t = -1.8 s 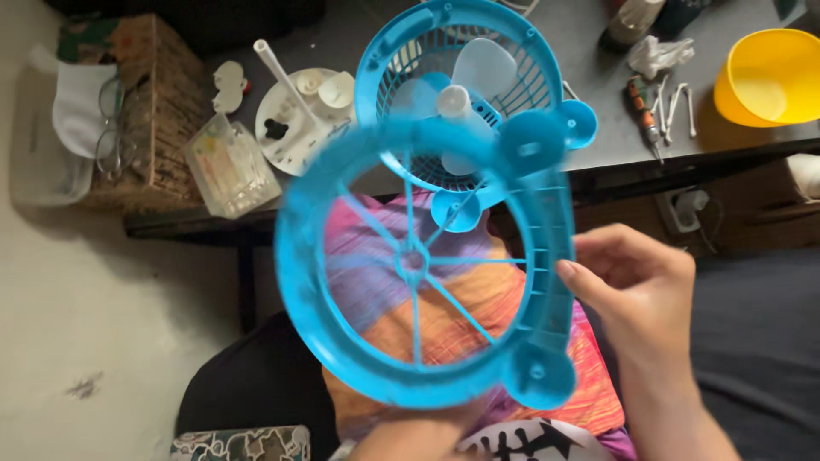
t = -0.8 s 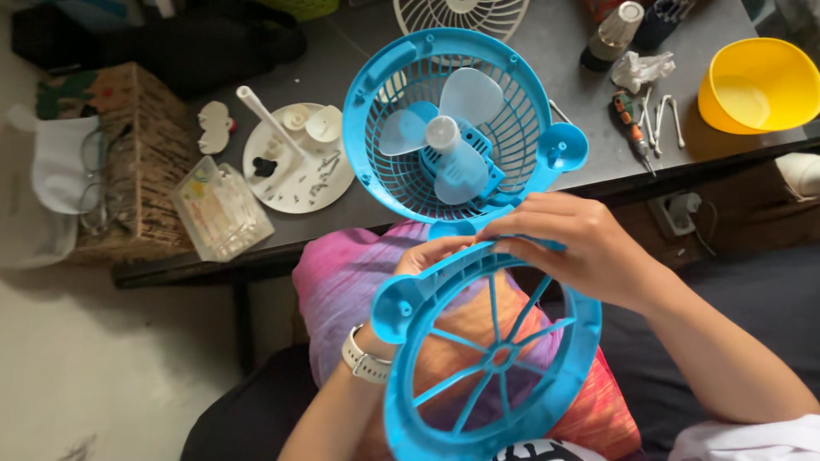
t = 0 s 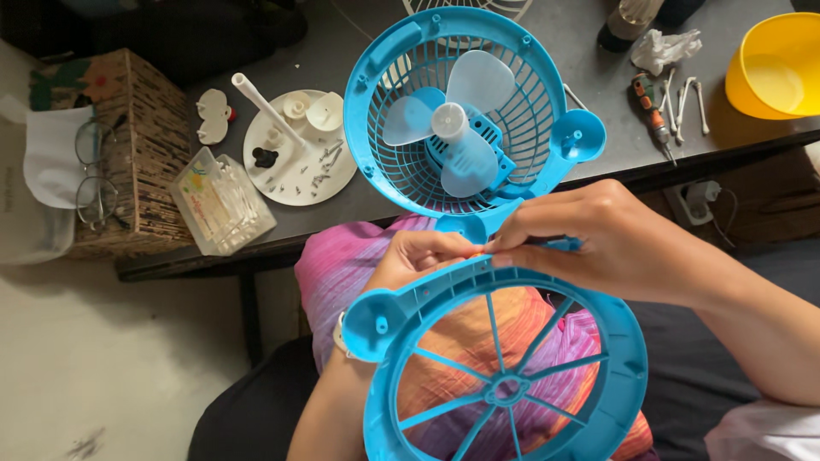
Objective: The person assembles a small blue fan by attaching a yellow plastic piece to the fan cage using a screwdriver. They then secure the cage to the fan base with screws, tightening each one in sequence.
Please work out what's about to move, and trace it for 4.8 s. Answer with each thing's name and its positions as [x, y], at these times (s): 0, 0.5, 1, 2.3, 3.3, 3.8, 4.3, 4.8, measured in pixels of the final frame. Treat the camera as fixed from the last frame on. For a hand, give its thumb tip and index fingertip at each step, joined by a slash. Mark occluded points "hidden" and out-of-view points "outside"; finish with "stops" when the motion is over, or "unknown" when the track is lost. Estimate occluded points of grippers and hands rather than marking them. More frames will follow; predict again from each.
blue spoked fan cage ring: [506, 388] [508, 385] [509, 395] [507, 394] [489, 424] [444, 409] [414, 399] [413, 391]
small yellow plastic piece: hidden [470, 255] [460, 249] [479, 266] [453, 295] hidden hidden hidden
left hand: [464, 271]/[476, 254] [459, 277]/[472, 251] [442, 255]/[457, 238] [468, 278]/[482, 260] [437, 336]/[452, 307] [376, 316]/[374, 307] [347, 320]/[352, 308] [347, 313]/[352, 302]
right hand: [507, 264]/[501, 251] [510, 257]/[502, 248] [513, 275]/[506, 262] [509, 280]/[508, 264] [486, 308]/[461, 281] [381, 207]/[366, 209] [338, 137]/[332, 133] [330, 131]/[322, 116]

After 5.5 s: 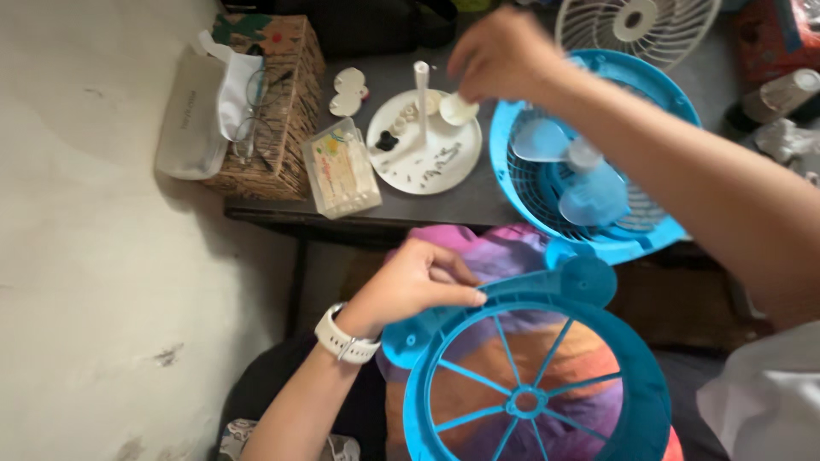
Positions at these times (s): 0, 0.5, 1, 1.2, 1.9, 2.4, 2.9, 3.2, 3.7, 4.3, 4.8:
blue spoked fan cage ring: [525, 402] [617, 454] [635, 459] [630, 460] outside outside outside outside outside outside outside
small yellow plastic piece: hidden hidden hidden hidden hidden hidden [632, 341] [634, 341] [624, 334] [613, 326] hidden
orange and black screwdriver: [767, 190] [767, 190] [767, 190] [767, 190] [767, 190] [767, 190] [767, 190] [767, 190] [767, 190] [802, 175] [807, 410]
small metal screw: hidden [628, 332] [645, 336] [643, 340] [648, 352] [650, 356] [651, 360] [651, 360] [624, 341] stops
left hand: [476, 300]/[478, 289] [610, 333]/[601, 328] [611, 330]/[607, 326] [609, 329]/[605, 329] [617, 341]/[610, 339] [627, 356]/[614, 350] [624, 349]/[617, 347] [621, 348]/[616, 349] [613, 335]/[598, 340] [605, 332]/[596, 337] [605, 336]/[598, 339]
right hand: [469, 96]/[459, 77] [634, 347]/[689, 252] [648, 351]/[729, 272] [641, 352]/[713, 276] [651, 362]/[742, 300] [655, 371]/[717, 311] [662, 372]/[677, 361] [651, 367]/[667, 359] outside [786, 174]/[808, 162] [755, 400]/outside

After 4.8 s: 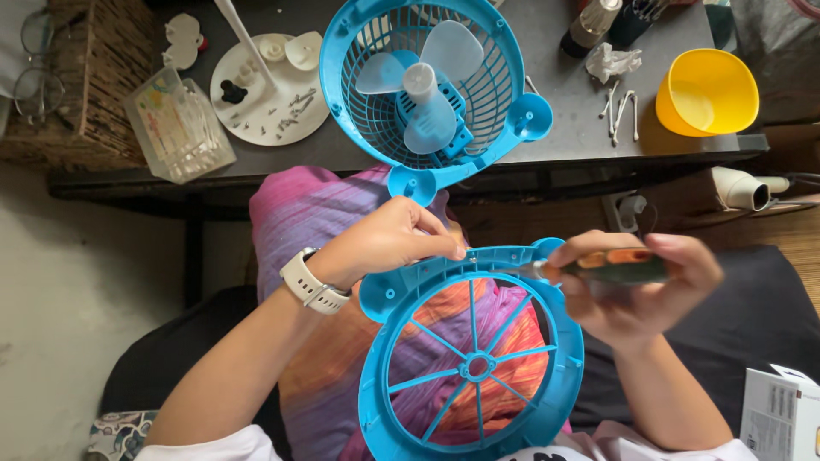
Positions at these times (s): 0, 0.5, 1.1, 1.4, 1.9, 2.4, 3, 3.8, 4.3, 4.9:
orange and black screwdriver: [589, 266] [559, 269] [544, 281] [528, 267] [528, 298] [531, 293] [524, 294] [525, 290] [549, 277] [520, 279]
right hand: [562, 272]/[650, 241] [530, 274]/[606, 253] [520, 284]/[585, 263] [556, 286]/[567, 247] [519, 310]/[542, 290] [541, 306]/[564, 275] [575, 328]/[552, 281] [538, 314]/[564, 282] [576, 290]/[589, 252] [581, 319]/[544, 273]

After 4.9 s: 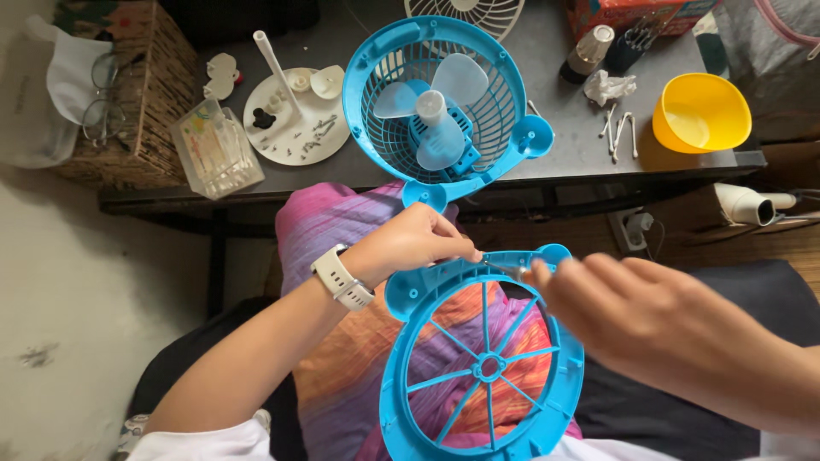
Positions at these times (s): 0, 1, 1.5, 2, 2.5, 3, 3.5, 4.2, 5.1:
blue spoked fan cage ring: [489, 366] [491, 361] [487, 361] [488, 358] [490, 360] [490, 363] [490, 365] [496, 362] [530, 349]
orange and black screwdriver: [525, 273] [521, 263] [519, 267] [514, 265] [510, 265] [514, 268] [530, 273] [582, 223] [657, 276]
left hand: [474, 255]/[470, 260] [475, 250]/[467, 256] [471, 250]/[464, 257] [472, 250]/[466, 257] [471, 251]/[464, 257] [472, 254]/[463, 259] [474, 254]/[466, 261] [479, 249]/[477, 255] [542, 313]/[558, 289]
right hand: [582, 308]/[548, 265] [526, 280]/[541, 264] [557, 285]/[539, 260] [564, 279]/[548, 251] [561, 281]/[530, 254] [558, 284]/[538, 252] [549, 288]/[548, 270] [559, 279]/[541, 236] [582, 267]/[634, 266]

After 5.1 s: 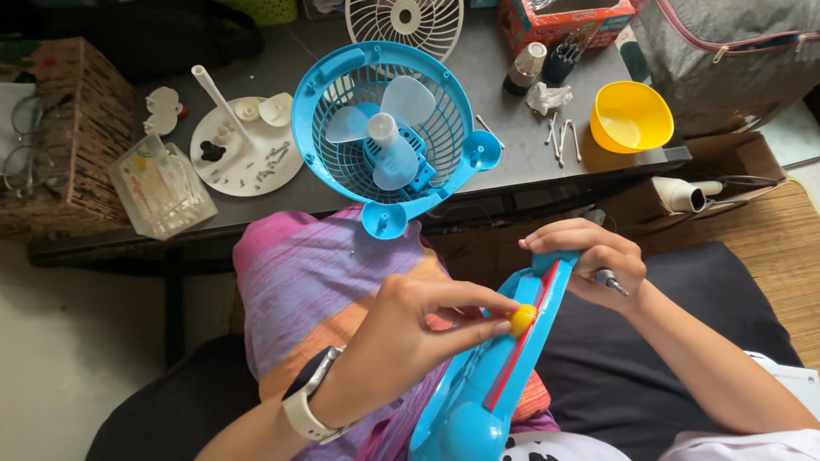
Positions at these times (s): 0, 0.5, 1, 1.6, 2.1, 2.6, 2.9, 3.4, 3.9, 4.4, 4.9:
blue spoked fan cage ring: [497, 365] [454, 349] [436, 353] [435, 358] [437, 357] [438, 353] [438, 352] [441, 357] [446, 357] stops
small yellow plastic piece: [521, 319] [434, 250] [421, 256] [407, 263] [413, 262] [412, 259] hidden hidden hidden hidden hidden
orange and black screwdriver: [605, 278] [509, 231] [468, 260] [447, 273] [462, 268] [461, 271] [451, 266] [470, 264] [465, 265] [457, 272] [457, 273]
left hand: [501, 330]/[514, 304] [400, 240]/[438, 245] [395, 269]/[413, 261] [396, 273]/[412, 265] [407, 275]/[418, 265] [406, 271]/[416, 265] [401, 268]/[415, 265] [404, 269]/[416, 269] stops
right hand: [537, 277]/[584, 271] [484, 261]/[477, 229] [499, 285]/[486, 251] [478, 295]/[453, 259] [470, 282]/[476, 276] [474, 283]/[482, 278] [483, 280]/[464, 254] [468, 272]/[472, 262] [480, 282]/[479, 272] [498, 280]/[482, 258] [498, 269]/[471, 246]

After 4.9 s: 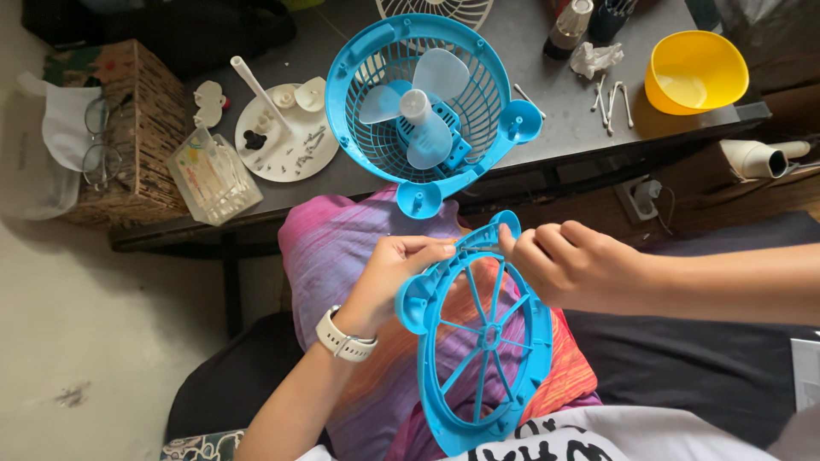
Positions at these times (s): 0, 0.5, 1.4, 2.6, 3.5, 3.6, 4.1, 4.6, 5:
orange and black screwdriver: [497, 252] [520, 252] [501, 251] [493, 255] [501, 261] [512, 265] [495, 262] [509, 256] [495, 259]
right hand: [540, 248]/[511, 225] [540, 275]/[538, 259] [545, 255]/[520, 225] [522, 267]/[515, 249] [517, 276]/[535, 271] [506, 264]/[534, 284] [541, 275]/[511, 238] [504, 271]/[511, 252] [531, 283]/[512, 261]

